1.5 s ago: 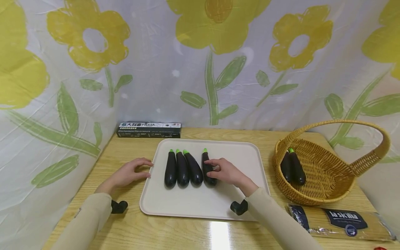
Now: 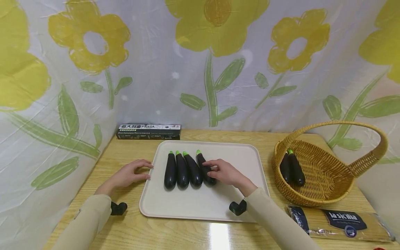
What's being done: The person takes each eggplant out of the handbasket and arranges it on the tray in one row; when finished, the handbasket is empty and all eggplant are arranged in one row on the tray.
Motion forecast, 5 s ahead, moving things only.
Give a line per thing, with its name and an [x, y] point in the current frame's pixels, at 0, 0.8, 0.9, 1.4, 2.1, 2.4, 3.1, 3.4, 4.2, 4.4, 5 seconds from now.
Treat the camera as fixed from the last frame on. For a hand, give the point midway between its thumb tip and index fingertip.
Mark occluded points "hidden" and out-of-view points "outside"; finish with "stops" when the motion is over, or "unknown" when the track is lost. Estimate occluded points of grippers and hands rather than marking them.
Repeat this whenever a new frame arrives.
dark purple eggplant: [296, 169] [296, 169] [296, 169] [296, 169] [296, 169] [296, 169] [303, 171] [303, 172] [311, 178] [312, 189] [299, 206]
right hand: [201, 168] [219, 168] [230, 168] [285, 163] [295, 150] [288, 155] [290, 161] [289, 162] [298, 167] [298, 176] [286, 190]

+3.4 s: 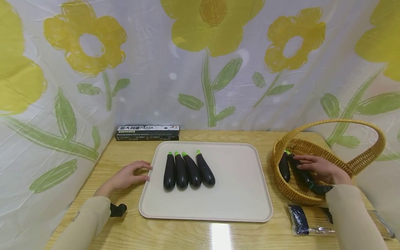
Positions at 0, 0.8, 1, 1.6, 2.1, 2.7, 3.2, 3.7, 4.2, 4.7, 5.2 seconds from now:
dark purple eggplant: [301, 170] [309, 177] [310, 187] [297, 205] [260, 193] [231, 174] [220, 169] [217, 168] stops
right hand: [288, 161] [296, 166] [297, 175] [285, 189] [251, 181] [221, 168] [210, 163] [207, 162] [209, 164] [210, 164] [228, 175]

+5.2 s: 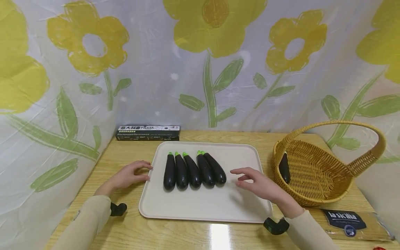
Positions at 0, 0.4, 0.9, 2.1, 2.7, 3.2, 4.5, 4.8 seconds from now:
dark purple eggplant: [284, 168] [284, 168] [284, 168] [284, 168] [289, 168] [298, 168] [309, 185] [302, 197]
right hand: [228, 176] [256, 177] [290, 157] [281, 154] [280, 159] [287, 158] [296, 174] [289, 185]

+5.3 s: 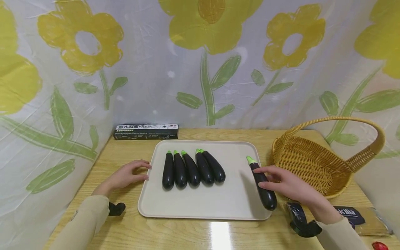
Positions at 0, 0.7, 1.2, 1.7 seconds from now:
dark purple eggplant: [262, 185] [231, 165] [227, 165] [226, 165]
right hand: [251, 176] [222, 159] [218, 159] [219, 161]

